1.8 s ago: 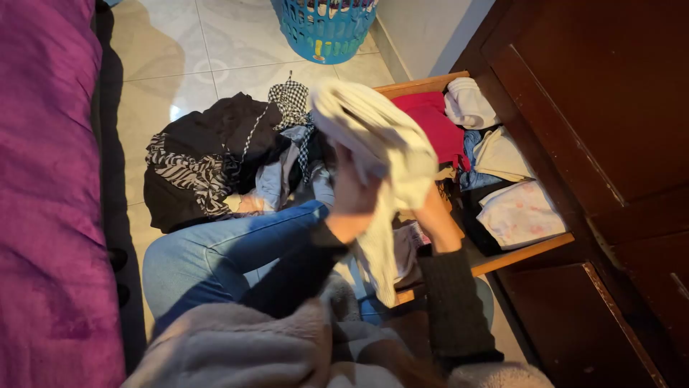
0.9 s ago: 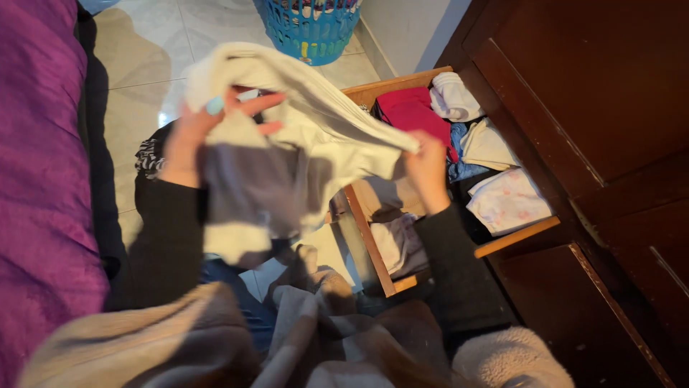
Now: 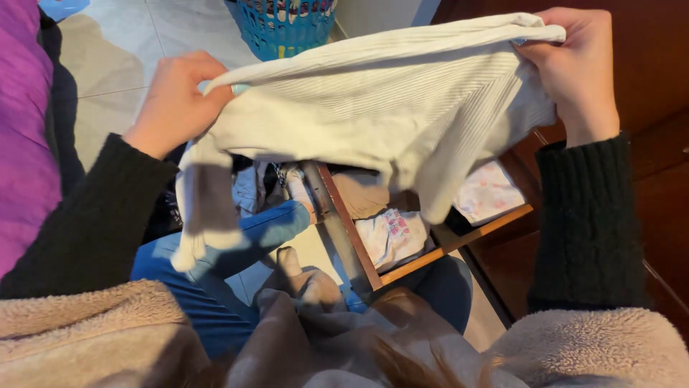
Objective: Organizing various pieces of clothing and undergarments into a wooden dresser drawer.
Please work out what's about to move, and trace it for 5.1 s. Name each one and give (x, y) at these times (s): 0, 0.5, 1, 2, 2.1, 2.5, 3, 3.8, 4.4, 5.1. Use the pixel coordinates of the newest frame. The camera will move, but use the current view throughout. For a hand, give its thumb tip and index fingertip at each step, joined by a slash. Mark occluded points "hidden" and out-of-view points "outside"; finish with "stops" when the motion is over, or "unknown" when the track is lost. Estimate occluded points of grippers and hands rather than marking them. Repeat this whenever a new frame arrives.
cream ribbed long-sleeve top: (382, 102) (421, 87) (457, 105) (335, 110) (328, 151) (325, 155) (335, 152) (373, 134) (365, 144) (359, 143)
left hand: (232, 88)/(232, 79) (229, 108)/(218, 103) (217, 119)/(218, 119) (83, 97)/(83, 74) (108, 137)/(94, 107) (119, 152)/(101, 136) (82, 65)/(80, 38) (376, 215)/(376, 167) (367, 169)/(362, 162) (367, 119)/(372, 125)
right hand: (515, 35)/(511, 28) (593, 19)/outside (622, 39)/(614, 36) (457, 143)/(454, 136) (416, 205)/(406, 191) (348, 191)/(346, 157) (288, 215)/(289, 172) (474, 22)/(453, 19) (360, 165)/(351, 131) (364, 200)/(347, 195)

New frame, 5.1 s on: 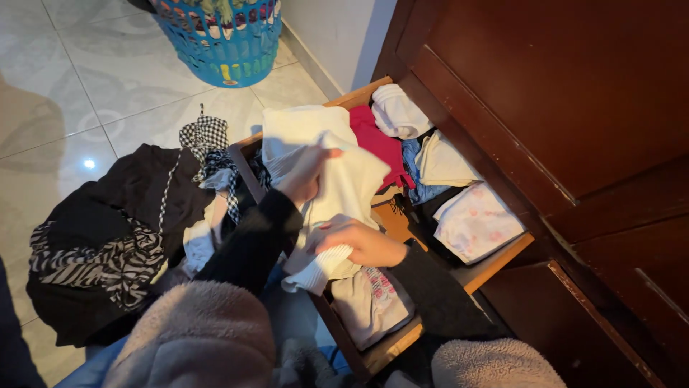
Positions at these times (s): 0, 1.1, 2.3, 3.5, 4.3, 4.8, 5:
cream ribbed long-sleeve top: (325, 183) (331, 196) (321, 193) (328, 187) (324, 186) (321, 187) (328, 188)
left hand: (332, 150)/(340, 155) (323, 183)/(332, 153) (285, 271)/(320, 230) (319, 161)/(318, 143) (312, 145)/(321, 143) (312, 146)/(299, 113) (308, 169)/(328, 140)
right hand: (338, 253)/(317, 253) (367, 277)/(342, 257) (322, 263)/(318, 256) (351, 178)/(360, 126) (332, 185)/(338, 154) (338, 183)/(347, 156) (363, 183)/(351, 167)

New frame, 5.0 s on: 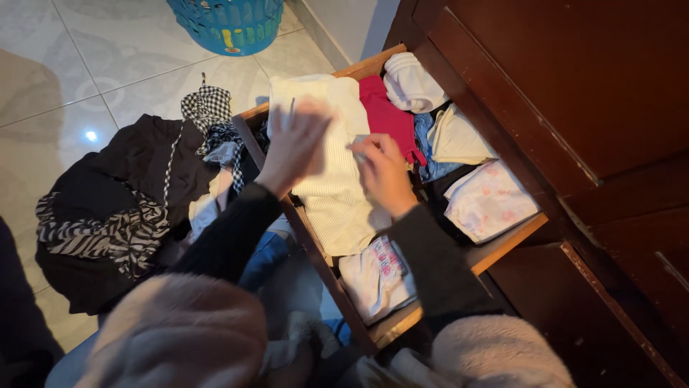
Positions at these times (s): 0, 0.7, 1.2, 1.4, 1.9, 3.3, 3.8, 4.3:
cream ribbed long-sleeve top: (327, 167) (336, 160) (337, 137) (334, 123) (318, 106) (366, 205) (357, 207) (355, 210)
left hand: (307, 147)/(328, 116) (330, 250)/(350, 181) (337, 189)/(339, 165) (308, 124)/(304, 127) (282, 94)/(278, 96) (370, 243)/(347, 188) (357, 253)/(343, 199) (347, 205)/(332, 184)
right hand: (365, 162)/(352, 145) (387, 211)/(358, 207) (388, 149)/(388, 154) (379, 110)/(377, 107) (364, 95)/(365, 87) (373, 190)/(384, 172) (362, 239)/(346, 194) (360, 258)/(342, 197)

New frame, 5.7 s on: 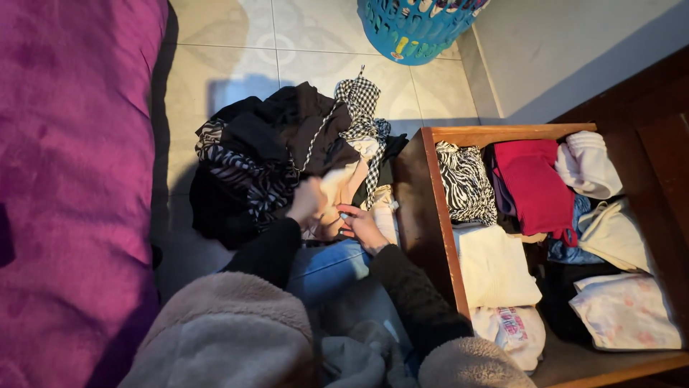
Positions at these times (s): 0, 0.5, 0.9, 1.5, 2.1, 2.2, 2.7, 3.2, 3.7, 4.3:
peach garment with gathered hem: (337, 205) (336, 201) (395, 208) (543, 281) (567, 270) (592, 274) (619, 260) (658, 268) (584, 254) (630, 302)
white strappy top: (335, 182) (312, 137) (274, 108) (310, 129) stops
left hand: (323, 193)/(322, 186) (283, 133)/(302, 127) (288, 138)/(310, 125) (508, 254)/(521, 243) (550, 248)/(561, 246) (553, 237)/(560, 239) (538, 195)/(529, 183) (596, 217)/(608, 191) (534, 251)/(523, 256) (564, 294)/(571, 229)
right hand: (345, 217)/(338, 207) (332, 223)/(328, 215) (457, 189)/(457, 175) (570, 299)/(606, 252) (626, 292)/(566, 256) (665, 310)/(614, 258) (671, 294)/outside outside (626, 273)/outside (612, 336)/(674, 269)

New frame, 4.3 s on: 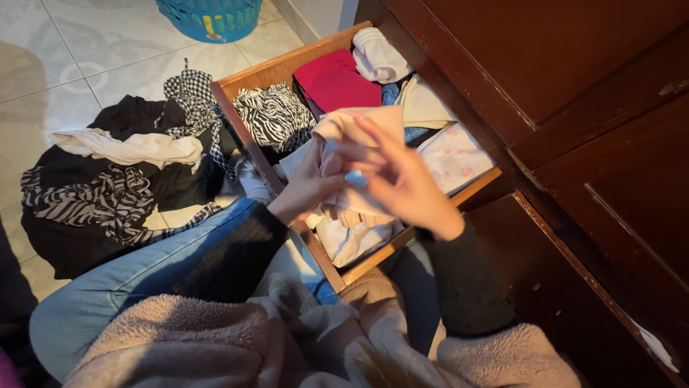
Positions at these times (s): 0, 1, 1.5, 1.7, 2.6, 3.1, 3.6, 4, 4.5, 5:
peach garment with gathered hem: (358, 156) (366, 223) (352, 244) (351, 245) (353, 230) (359, 221) (364, 239) stops
white strappy top: (129, 148) (129, 148) (129, 148) (129, 148) (129, 148) (129, 148) (129, 148) (129, 148) (158, 185) (244, 185)
left hand: (350, 178)/(336, 123) (357, 245)/(361, 205) (339, 261)/(343, 256) (336, 263)/(334, 245) (318, 230)/(342, 169) (313, 200)/(335, 164) (155, 201)/(147, 186) (126, 192)/(121, 192) (121, 182)/(74, 143) (210, 160)/(233, 150)
right hand: (360, 190)/(366, 113) (377, 232)/(363, 178) (362, 253)/(355, 221) (363, 250)/(362, 220) (349, 256)/(342, 244) (360, 251)/(352, 232) (213, 209)/(205, 202) (191, 191)/(167, 187) (156, 156)/(149, 140) (280, 96)/(235, 91)

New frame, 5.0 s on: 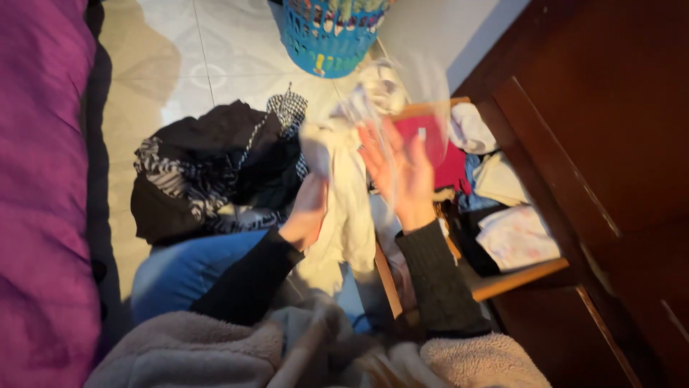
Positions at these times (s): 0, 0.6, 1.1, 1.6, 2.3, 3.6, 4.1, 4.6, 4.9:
white strappy top: (342, 194) (314, 183) (369, 196) (353, 205) (387, 167) (413, 192) (433, 186) (437, 172) (453, 173)
left hand: (332, 167)/(349, 163) (345, 214)/(344, 209) (328, 129)/(335, 141) (394, 123)/(409, 108) (370, 83)/(385, 72) (354, 72)/(354, 80) (352, 114)/(370, 73) (335, 90)/(355, 77) (330, 90)/(332, 81)
right hand: (419, 134)/(382, 121) (364, 195)/(364, 184) (464, 181)/(452, 176) (384, 227)/(367, 212) (484, 194)/(466, 172) (564, 233)/(578, 209) (582, 213)/(599, 193) (612, 210)/(619, 199) (665, 222)/(659, 215)

